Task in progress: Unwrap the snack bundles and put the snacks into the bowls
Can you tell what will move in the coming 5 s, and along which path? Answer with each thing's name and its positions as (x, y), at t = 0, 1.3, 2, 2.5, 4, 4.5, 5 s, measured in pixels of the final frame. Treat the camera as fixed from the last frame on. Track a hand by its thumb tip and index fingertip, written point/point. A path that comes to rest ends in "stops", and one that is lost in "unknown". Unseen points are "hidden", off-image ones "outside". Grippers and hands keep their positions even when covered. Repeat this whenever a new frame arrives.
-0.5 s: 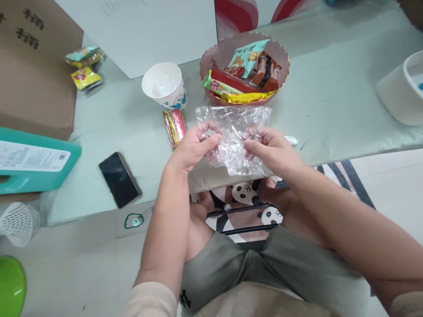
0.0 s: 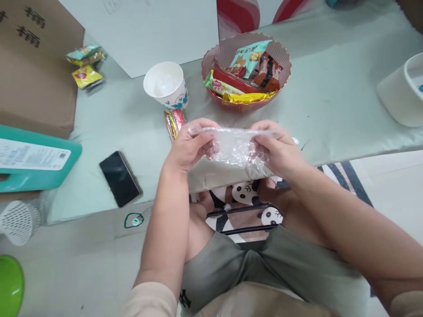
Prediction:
clear plastic wrap: (234, 144) (239, 138) (228, 150) (211, 154) (166, 91) stops
bundle of red and yellow snack bars: (175, 123) (175, 123) (175, 123) (175, 123) (175, 123) (161, 134) (216, 143)
clear plastic wrap: (175, 123) (175, 123) (175, 123) (175, 123) (175, 123) (161, 134) (216, 143)
left hand: (220, 132)/(216, 131) (235, 149)/(240, 132) (223, 155)/(223, 150) (201, 140)/(205, 143) (140, 124)/(137, 127) (134, 125)/(131, 129) (181, 127)/(180, 135)
right hand: (248, 135)/(248, 133) (238, 146)/(235, 145) (226, 156)/(232, 148) (213, 163)/(210, 154) (156, 91)/(169, 83) (172, 149)/(172, 125) (213, 165)/(218, 133)

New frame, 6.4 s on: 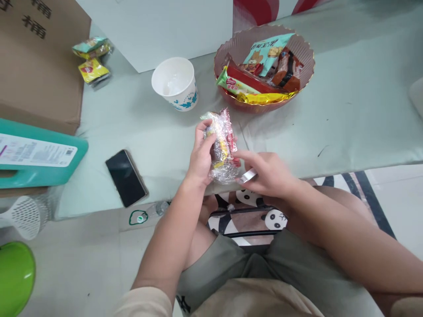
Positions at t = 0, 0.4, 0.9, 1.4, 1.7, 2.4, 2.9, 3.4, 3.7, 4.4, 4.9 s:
bundle of red and yellow snack bars: (221, 144) (222, 136) (227, 125) (224, 128) (226, 126) (219, 124) (206, 121) (196, 119) (187, 120) (223, 132) (228, 160)
clear plastic wrap: (222, 150) (221, 140) (226, 126) (224, 128) (227, 127) (219, 125) (206, 122) (195, 121) (186, 122) (223, 135) (226, 169)
white utility knife: (249, 176) (254, 168) (265, 150) (262, 145) (254, 155) (242, 157) (235, 157) (231, 156) (232, 157) (281, 145) (281, 145)
left hand: (219, 132)/(212, 122) (221, 133)/(214, 125) (250, 158)/(225, 122) (231, 149)/(224, 127) (234, 151)/(227, 133) (226, 149)/(217, 128) (221, 137)/(201, 118) (202, 129)/(182, 112) (182, 122)/(168, 108) (225, 138)/(208, 109) (235, 157)/(227, 122)
right hand: (241, 175)/(231, 158) (233, 166)/(231, 171) (241, 150)/(250, 149) (256, 134)/(245, 130) (245, 136)/(239, 150) (232, 153)/(232, 164) (227, 155)/(229, 167) (227, 157)/(228, 169) (231, 162)/(233, 168) (237, 163)/(236, 167) (244, 157)/(243, 141)

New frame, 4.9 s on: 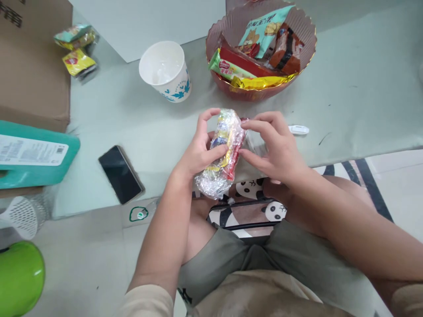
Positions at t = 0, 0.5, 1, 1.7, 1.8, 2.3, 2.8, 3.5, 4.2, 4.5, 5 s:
bundle of red and yellow snack bars: (223, 151) (227, 161) (230, 139) (223, 138) (218, 134) (227, 135) (227, 139) (227, 139) (224, 144) stops
clear plastic wrap: (220, 160) (248, 133) (233, 104) (221, 106) (214, 106) (226, 124) (226, 128) (227, 128) (231, 144) (236, 144) (239, 141)
left hand: (231, 148)/(222, 112) (230, 168)/(233, 129) (230, 145)/(216, 105) (235, 137)/(222, 121) (233, 134)/(218, 119) (236, 132)/(222, 121) (235, 136)/(223, 126) (238, 137)/(224, 124) (223, 143)/(219, 121) (226, 143)/(213, 117) (225, 143)/(212, 130)
right hand: (240, 148)/(238, 131) (277, 107)/(278, 117) (236, 146)/(248, 138) (232, 151)/(241, 129) (227, 162)/(234, 146) (233, 159)/(242, 164) (236, 156)/(249, 165) (234, 166)/(243, 175) (244, 150)/(248, 141) (243, 128)/(253, 139) (256, 129)/(251, 128)

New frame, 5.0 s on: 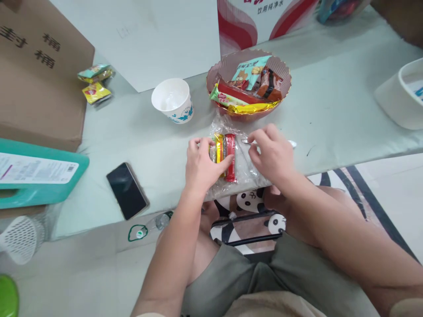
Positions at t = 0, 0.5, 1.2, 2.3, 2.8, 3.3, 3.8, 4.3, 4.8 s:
bundle of red and yellow snack bars: (223, 157) (221, 156) (221, 157) (236, 153) (230, 160) (223, 162) (274, 86) (250, 68) (254, 66)
clear plastic wrap: (238, 154) (222, 159) (219, 157) (227, 154) (214, 164) (168, 158) (180, 164) (181, 163) (191, 143)
left hand: (226, 156)/(214, 146) (217, 156)/(207, 153) (198, 150)/(198, 152) (215, 131)/(212, 140) (191, 120)/(203, 131) (128, 133)/(130, 141) (146, 135)/(142, 145) (140, 133)/(139, 145) (141, 132)/(140, 144)
right hand: (252, 144)/(248, 143) (229, 167)/(227, 161) (230, 162)/(230, 144) (235, 141)/(226, 143) (228, 150)/(219, 152) (215, 174)/(214, 167) (247, 127)/(261, 95) (243, 79)/(240, 55) (243, 74)/(254, 73)

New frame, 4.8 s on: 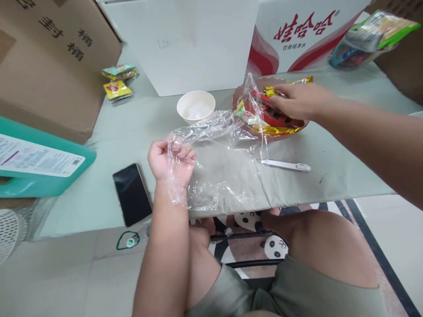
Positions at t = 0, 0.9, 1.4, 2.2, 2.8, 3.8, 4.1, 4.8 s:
clear plastic wrap: (215, 154) (190, 177) (222, 180) (255, 163) (262, 161) (252, 156) (264, 208) (257, 162)
left hand: (169, 136)/(167, 149) (182, 137)/(180, 152) (182, 133)/(197, 139) (205, 145)/(204, 146) (206, 149)/(198, 150) (206, 162)/(198, 141) (227, 162)/(235, 157) (249, 165)/(240, 160)
right hand: (269, 98)/(278, 98) (255, 145)/(248, 128) (263, 151)/(263, 162) (313, 133)/(301, 148) (307, 146)/(307, 148) (303, 146)/(310, 138) (280, 169)/(279, 153) (270, 173)/(264, 157)

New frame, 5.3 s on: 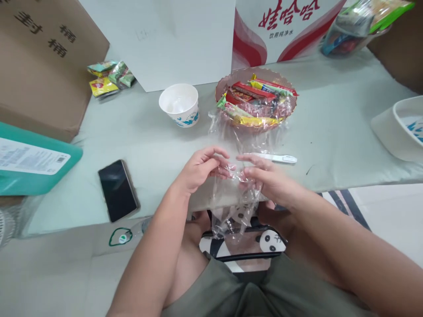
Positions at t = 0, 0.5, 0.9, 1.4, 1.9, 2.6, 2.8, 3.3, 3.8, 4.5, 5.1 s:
clear plastic wrap: (238, 172) (242, 170) (237, 175) (237, 167) (239, 161) (231, 169) (231, 173) (236, 166) (231, 156) (180, 134) (183, 107)
left hand: (223, 163)/(225, 158) (226, 165)/(227, 156) (217, 154)/(221, 162) (225, 165)/(217, 138) (229, 162)/(230, 156) (223, 168)/(224, 142) (224, 166)/(231, 145) (226, 167)/(234, 163) (226, 159)/(224, 160) (173, 140)/(171, 137) (163, 141)/(160, 139)
right hand: (239, 170)/(237, 160) (245, 160)/(251, 162) (263, 146)/(259, 163) (243, 170)/(247, 161) (243, 166)/(240, 155) (235, 178)/(234, 161) (231, 191)/(233, 195) (234, 175)/(229, 170) (231, 161)/(241, 163) (183, 131)/(179, 133) (185, 102)/(184, 101)

